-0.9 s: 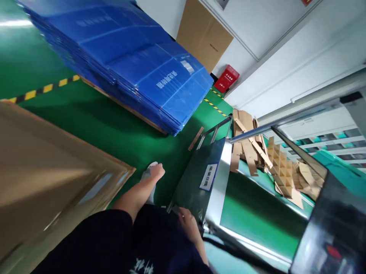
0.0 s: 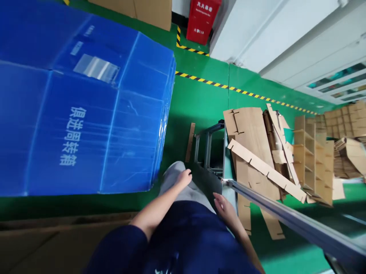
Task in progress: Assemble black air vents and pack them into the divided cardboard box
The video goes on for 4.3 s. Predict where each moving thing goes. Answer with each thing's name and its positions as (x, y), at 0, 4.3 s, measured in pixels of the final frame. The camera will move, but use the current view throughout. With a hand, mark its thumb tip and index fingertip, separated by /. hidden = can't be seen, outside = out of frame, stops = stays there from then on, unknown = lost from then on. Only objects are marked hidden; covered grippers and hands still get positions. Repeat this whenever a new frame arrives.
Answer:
cardboard divider grid: (313, 160) (288, 157)
left hand: (192, 173)/(194, 171) (318, 85)/(316, 85)
right hand: (214, 203)/(209, 197) (320, 130)/(314, 134)

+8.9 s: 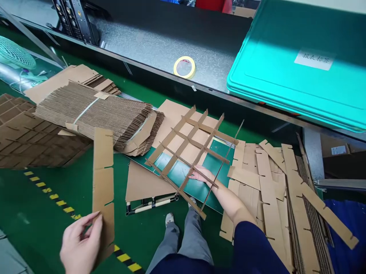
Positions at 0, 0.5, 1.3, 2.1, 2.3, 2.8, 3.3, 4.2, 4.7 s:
cardboard divider grid: (194, 156) (204, 156) (200, 152) (202, 148) (201, 147) stops
slotted cardboard strip: (104, 194) (152, 173) (188, 164) (211, 121) (215, 113) (215, 117) (218, 117) (213, 115) (213, 115)
left hand: (107, 214)/(105, 213) (145, 195)/(145, 192) (187, 191)/(189, 182) (173, 163)/(170, 158) (173, 163)/(169, 158) (174, 163)/(169, 158) (171, 163)/(167, 157) (170, 165)/(167, 157) (168, 167)/(167, 158)
right hand: (192, 167)/(191, 167) (237, 161)/(234, 162) (194, 167)/(191, 162) unknown

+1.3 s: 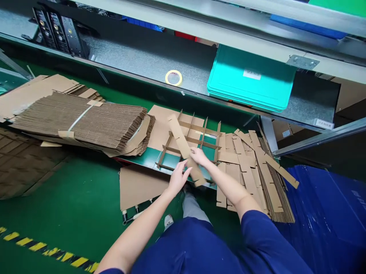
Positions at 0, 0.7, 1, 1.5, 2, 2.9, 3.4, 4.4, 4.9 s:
slotted cardboard strip: (186, 151) (197, 120) (199, 114) (200, 117) (202, 116) (197, 115) stops
left hand: (189, 169)/(189, 163) (171, 156)/(167, 154) (171, 157)/(166, 154) (171, 157)/(165, 154) (169, 157)/(164, 153) (168, 159)/(164, 153) (167, 161)/(164, 154) (188, 124)/(185, 119) (180, 124)/(175, 119)

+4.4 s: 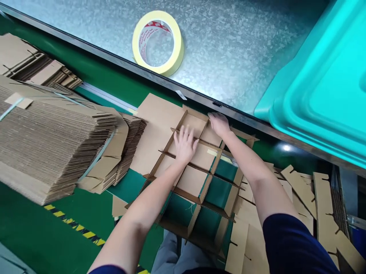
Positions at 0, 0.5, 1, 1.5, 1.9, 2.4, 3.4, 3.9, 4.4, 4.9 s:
cardboard divider grid: (197, 179) (195, 172) (195, 166) (202, 180) (182, 208) outside outside outside outside hidden
slotted cardboard strip: (220, 126) (217, 125) (221, 123) (218, 135) (203, 166) hidden outside outside outside hidden
left hand: (197, 141)/(193, 129) (182, 140)/(175, 127) (154, 225)/(132, 227) (185, 247)/(175, 234) outside/(136, 273) outside outside outside outside unknown
right hand: (212, 121)/(206, 116) (210, 124)/(211, 113) (230, 137)/(226, 129) (233, 137)/(228, 140) (231, 169)/(220, 161) outside/(87, 258) outside outside outside unknown

